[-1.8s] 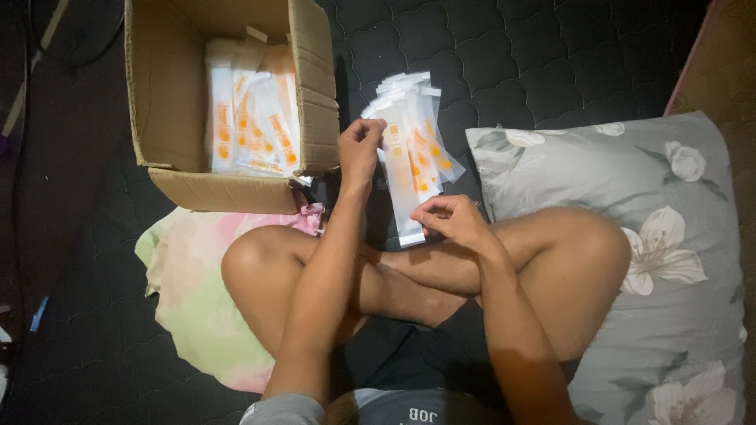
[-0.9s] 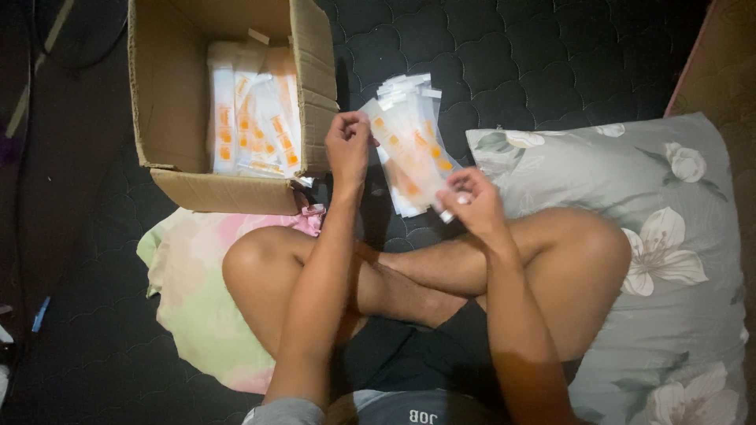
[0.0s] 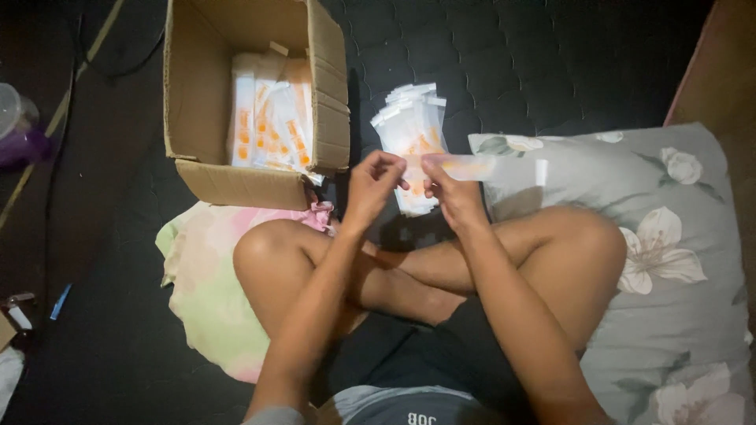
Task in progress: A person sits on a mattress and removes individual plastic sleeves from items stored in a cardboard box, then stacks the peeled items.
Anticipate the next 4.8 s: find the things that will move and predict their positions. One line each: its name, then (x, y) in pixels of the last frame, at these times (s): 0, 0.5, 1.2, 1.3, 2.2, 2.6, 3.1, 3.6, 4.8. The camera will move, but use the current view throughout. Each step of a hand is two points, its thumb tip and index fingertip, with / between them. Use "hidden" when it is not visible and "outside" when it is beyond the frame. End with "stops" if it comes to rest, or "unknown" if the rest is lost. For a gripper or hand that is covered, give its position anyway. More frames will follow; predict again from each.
clear plastic sleeve with orange print: (472, 169) (435, 146) (438, 144) (438, 143) (459, 158) (444, 183) (422, 161) (399, 158) (393, 162)
left hand: (404, 164)/(402, 161) (364, 146)/(364, 141) (368, 147)/(367, 142) (367, 146)/(366, 141) (405, 189)/(401, 184) (427, 173)/(432, 162) (410, 140)/(411, 142) (387, 113)/(384, 117) (376, 117)/(375, 119)
right hand: (422, 161)/(429, 160) (487, 148)/(493, 147) (492, 143)/(494, 140) (492, 142)/(494, 140) (507, 132)/(511, 132) (444, 163)/(451, 150) (422, 185)/(428, 165) (415, 216)/(415, 193) (406, 223)/(407, 197)

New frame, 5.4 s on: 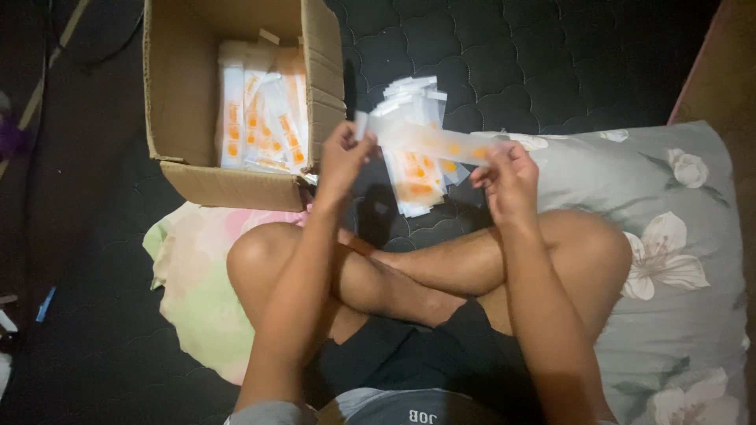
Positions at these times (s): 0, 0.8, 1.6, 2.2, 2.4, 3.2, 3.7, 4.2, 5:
clear plastic sleeve with orange print: (430, 141) (472, 153) (420, 133) (416, 132) (416, 132) (420, 135) (446, 188) (431, 180) (415, 164)
left hand: (373, 135)/(370, 134) (426, 162)/(428, 158) (363, 130)/(362, 129) (358, 126)/(358, 127) (359, 126)/(358, 128) (362, 129)/(362, 131) (438, 193)/(443, 173) (418, 144)/(415, 145) (398, 117)/(396, 118)
right hand: (490, 148)/(493, 149) (453, 155)/(456, 159) (480, 139)/(485, 139) (479, 140)/(480, 138) (478, 141)/(480, 139) (480, 141)/(482, 138) (462, 149)/(463, 146) (434, 171)/(437, 157) (428, 208)/(426, 191)

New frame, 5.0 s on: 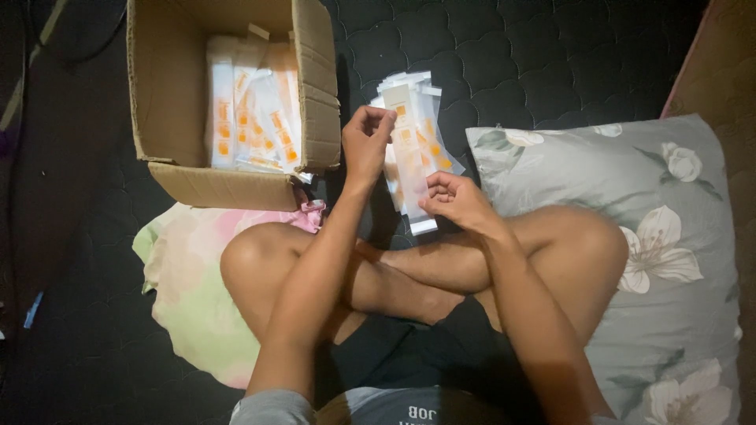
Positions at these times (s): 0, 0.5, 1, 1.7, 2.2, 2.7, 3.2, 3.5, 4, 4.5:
clear plastic sleeve with orange print: (410, 161) (406, 161) (406, 160) (440, 160) (413, 163) (393, 154) (394, 156) (400, 160) (406, 155) (408, 153)
left hand: (393, 113)/(390, 115) (393, 114)/(391, 115) (387, 119)/(385, 120) (419, 150)/(427, 135) (397, 130)/(397, 133) (373, 115)/(373, 115) (375, 113)/(376, 115) (381, 119)/(381, 121) (392, 120)/(394, 122) (405, 127)/(385, 108)
right hand: (424, 205)/(421, 188) (416, 212)/(416, 205) (418, 201)/(419, 193) (494, 150)/(443, 150) (431, 176)/(418, 175) (419, 205)/(410, 213) (421, 207)/(410, 215) (421, 211)/(413, 219) (417, 193)/(417, 198) (425, 196)/(429, 185)

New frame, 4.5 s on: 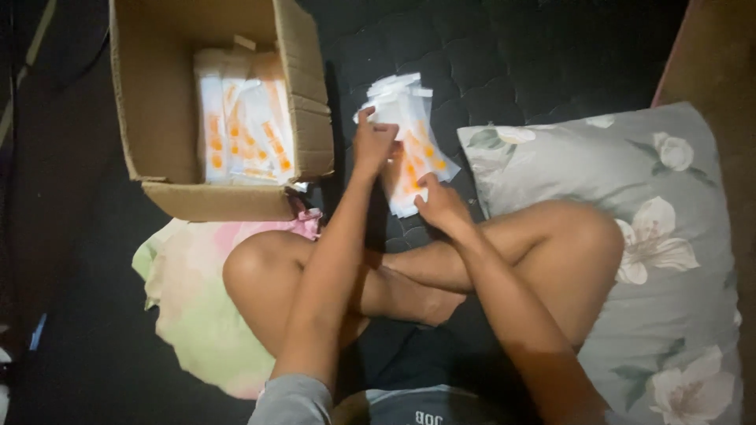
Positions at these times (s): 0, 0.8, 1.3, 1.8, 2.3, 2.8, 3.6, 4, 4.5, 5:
clear plastic sleeve with orange print: hidden hidden hidden (198, 69) (379, 157) (406, 183) (407, 150) (404, 147) (407, 144) (430, 167)
left hand: (395, 128)/(374, 110) (235, 119)/(237, 110) (256, 134)/(255, 131) (219, 92)/(206, 65) (346, 162)/(343, 156) (393, 173)/(390, 171) (350, 143)/(350, 139) (348, 143)/(349, 139) (347, 139)/(347, 132) (379, 187)/(377, 182)
right hand: (418, 196)/(422, 185) (259, 121)/(246, 116) (273, 116)/(275, 121) (220, 94)/(225, 88) (387, 148)/(398, 150) (415, 182)/(411, 178) (475, 144)/(478, 134) (477, 137)/(479, 128) (474, 140)/(476, 133) (471, 140)/(477, 136)

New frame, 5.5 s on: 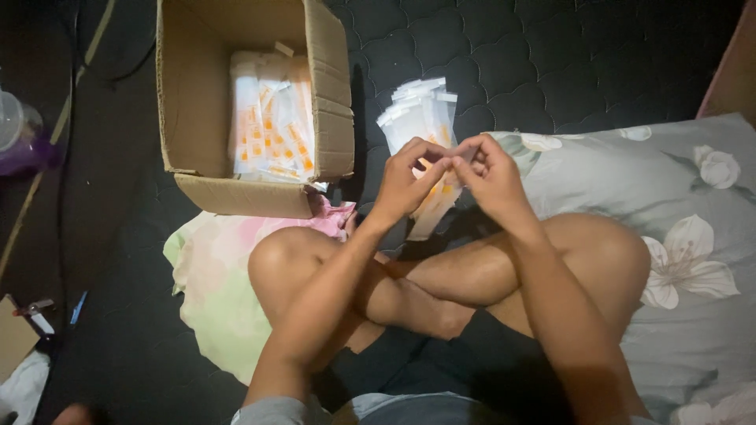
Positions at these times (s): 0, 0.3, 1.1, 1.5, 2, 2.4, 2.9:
clear plastic sleeve with orange print: (439, 196) (438, 174) (407, 165) (405, 164) (408, 164) (405, 156) (476, 138)
left hand: (451, 161)/(450, 154) (438, 147)/(439, 147) (394, 109)/(396, 112) (390, 107)/(392, 110) (392, 105)/(393, 107) (378, 101)/(378, 102) (403, 145)/(401, 141)
right hand: (458, 161)/(460, 150) (442, 167)/(451, 142) (410, 219)/(411, 187) (412, 218)/(411, 187) (415, 217)/(413, 185) (429, 205)/(431, 192) (532, 134)/(517, 145)

